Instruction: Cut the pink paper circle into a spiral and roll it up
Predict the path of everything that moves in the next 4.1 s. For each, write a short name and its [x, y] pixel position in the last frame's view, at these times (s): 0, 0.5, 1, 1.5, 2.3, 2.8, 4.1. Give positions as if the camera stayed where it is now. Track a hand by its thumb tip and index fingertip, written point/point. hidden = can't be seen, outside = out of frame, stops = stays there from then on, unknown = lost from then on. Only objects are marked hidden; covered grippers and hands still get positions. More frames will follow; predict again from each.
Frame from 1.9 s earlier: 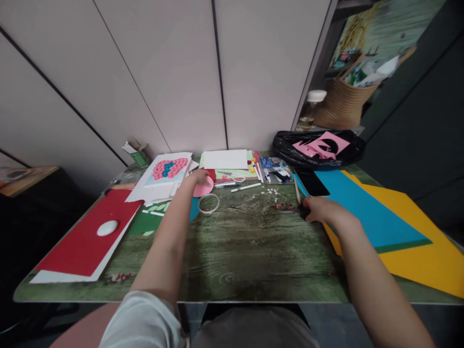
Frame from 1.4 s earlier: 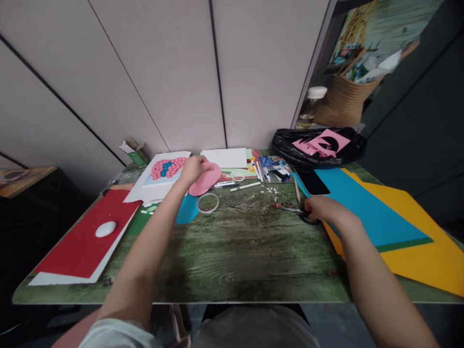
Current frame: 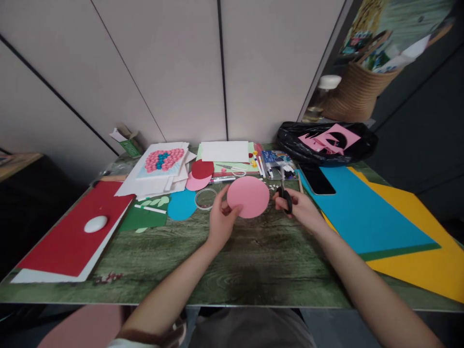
pink paper circle: [248, 197] [238, 192] [239, 193] stops
black-handled scissors: [283, 192] [274, 207] [273, 208] [275, 206] [271, 209] stops
left hand: [242, 206]/[228, 187] [234, 201]/[215, 185] [235, 203]/[216, 186] [231, 201]/[214, 185] [237, 205]/[218, 187] [237, 205]/[218, 186] [236, 205]/[214, 185]
right hand: [274, 199]/[274, 201] [270, 214]/[274, 218] [270, 215]/[272, 219] [275, 216]/[276, 220] [269, 215]/[270, 223] [269, 215]/[271, 223] [265, 216]/[272, 223]

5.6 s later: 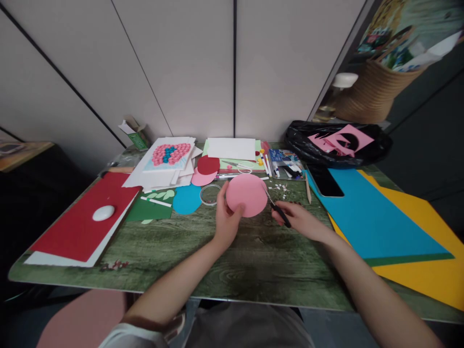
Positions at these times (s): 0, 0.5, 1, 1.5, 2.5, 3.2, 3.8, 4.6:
left hand: [244, 203]/[227, 183] [243, 203]/[225, 183] [240, 201]/[224, 182] [238, 201]/[224, 182] [239, 204]/[229, 184] [237, 202]/[226, 183] [234, 200]/[223, 182] [237, 204]/[229, 185]

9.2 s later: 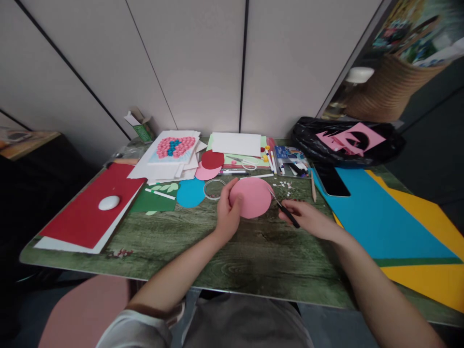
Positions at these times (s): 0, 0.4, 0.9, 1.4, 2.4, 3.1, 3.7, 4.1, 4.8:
pink paper circle: [251, 197] [250, 197] [250, 197] [251, 200] [251, 201] [250, 201] [254, 205] stops
left hand: [241, 195]/[236, 180] [240, 194]/[235, 179] [240, 193]/[236, 180] [241, 194]/[240, 181] [242, 196]/[239, 182] [242, 195]/[240, 182] [246, 198]/[247, 186] [246, 198]/[248, 186] [247, 198]/[251, 187]
right hand: [278, 216]/[290, 218] [280, 216]/[290, 219] [281, 218]/[292, 220] [279, 221]/[290, 221] [280, 219]/[292, 222] [281, 221]/[295, 223] [280, 222]/[293, 223] [281, 222]/[295, 223] [284, 225]/[298, 225]

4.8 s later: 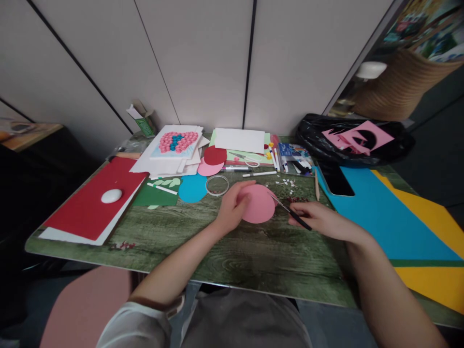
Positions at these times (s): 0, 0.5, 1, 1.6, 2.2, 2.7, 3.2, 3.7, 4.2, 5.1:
pink paper circle: [257, 204] [256, 187] [255, 191] [257, 192] [255, 191] [254, 189] [257, 194] stops
left hand: [251, 195]/[254, 184] [251, 190]/[241, 173] [252, 195]/[241, 172] [253, 197]/[244, 173] [252, 195]/[242, 172] [250, 194]/[239, 171] [253, 196]/[245, 175] stops
right hand: [287, 223]/[301, 223] [287, 212]/[300, 217] [283, 212]/[293, 217] stops

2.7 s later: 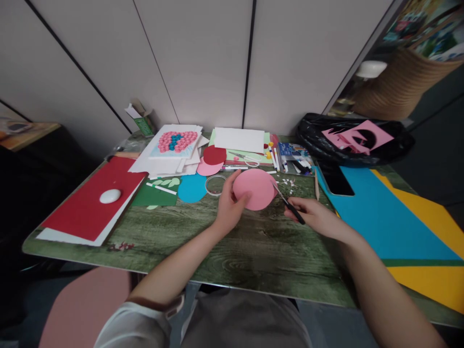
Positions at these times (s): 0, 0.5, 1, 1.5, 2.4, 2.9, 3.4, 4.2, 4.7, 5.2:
left hand: [250, 194]/[239, 171] [253, 196]/[245, 175] stops

